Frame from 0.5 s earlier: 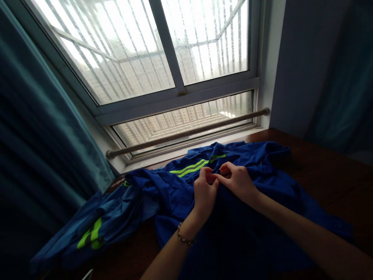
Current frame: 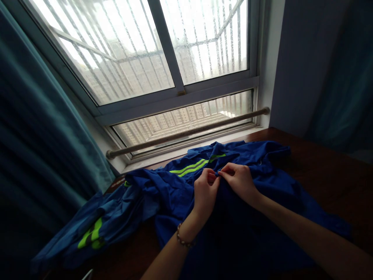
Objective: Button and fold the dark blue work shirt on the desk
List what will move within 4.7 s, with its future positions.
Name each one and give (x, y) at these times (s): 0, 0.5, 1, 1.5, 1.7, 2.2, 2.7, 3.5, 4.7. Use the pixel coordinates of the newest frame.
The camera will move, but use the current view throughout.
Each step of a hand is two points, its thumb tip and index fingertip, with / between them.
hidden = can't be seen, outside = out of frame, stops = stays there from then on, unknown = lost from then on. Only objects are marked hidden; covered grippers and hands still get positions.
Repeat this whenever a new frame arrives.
left hand: (220, 176)/(216, 175) (218, 176)/(220, 180) (209, 169)/(207, 171) (202, 166)/(196, 164) (233, 184)/(229, 176) (237, 189)/(234, 187) (215, 173)/(213, 171) (220, 179)/(215, 175) (216, 177)/(220, 175)
right hand: (220, 172)/(219, 175) (220, 171)/(221, 176) (224, 162)/(228, 166) (235, 150)/(239, 151) (231, 153)/(234, 155) (229, 155)/(231, 158) (234, 150)/(238, 148) (219, 176)/(217, 173) (220, 175)/(216, 173)

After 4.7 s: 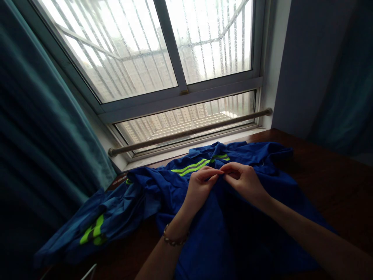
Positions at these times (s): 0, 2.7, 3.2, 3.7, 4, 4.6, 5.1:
dark blue work shirt with reflective stripes: (230, 202) (223, 206) (210, 187) (153, 202) (126, 210) (131, 203) (131, 203)
left hand: (219, 177)/(222, 175) (219, 199)/(214, 169) (182, 158)/(181, 157) unknown
right hand: (223, 175)/(219, 173) (217, 192)/(210, 187) (224, 170)/(214, 166) (257, 148)/(245, 149) (250, 162)/(240, 164) (231, 231)/(222, 191) (236, 240)/(221, 203)

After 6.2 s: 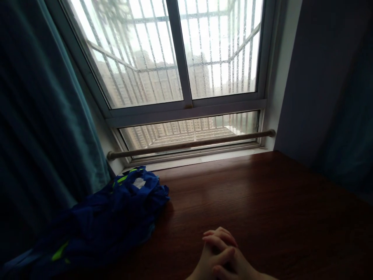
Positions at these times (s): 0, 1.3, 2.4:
right hand: (215, 279)/(204, 240) (215, 270)/(205, 238) (215, 271)/(206, 239)

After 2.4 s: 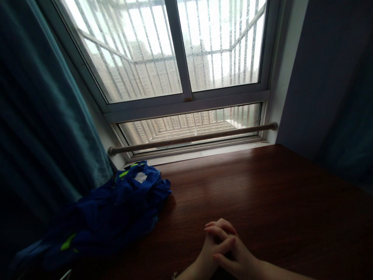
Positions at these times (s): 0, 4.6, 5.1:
left hand: (234, 241)/(234, 236) outside/(183, 236) (148, 210)/(151, 196)

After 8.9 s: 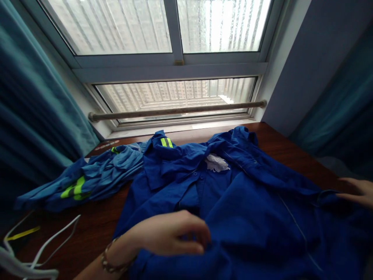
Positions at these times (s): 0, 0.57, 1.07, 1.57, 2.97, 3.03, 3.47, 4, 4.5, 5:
dark blue work shirt with reflective stripes: (227, 210) (216, 194) (212, 184) (209, 184) (210, 192) (210, 193) (209, 186) stops
left hand: (199, 248)/(206, 244) (196, 159)/(193, 151) (181, 155)/(182, 144) (160, 149)/(158, 147) (193, 201)/(182, 181) (195, 192)/(185, 180) (203, 152)/(203, 147) (202, 152)/(202, 147) (202, 152)/(201, 149) (201, 156)/(199, 156)

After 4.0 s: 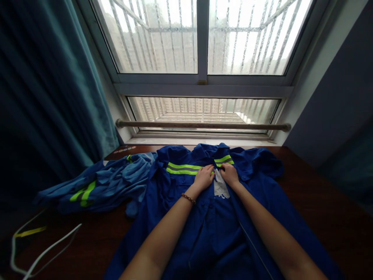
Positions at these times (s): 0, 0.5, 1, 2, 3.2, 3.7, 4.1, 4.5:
dark blue work shirt with reflective stripes: (218, 213) (220, 215) (219, 216) (219, 216) (217, 217) (217, 218) (219, 216) (221, 223)
left hand: (215, 173)/(215, 167) (215, 174)/(213, 169) (213, 178)/(211, 177) (210, 177)/(208, 176) (209, 175)/(204, 172) (209, 176)/(205, 168) (209, 172)/(207, 165) (211, 177)/(210, 168)

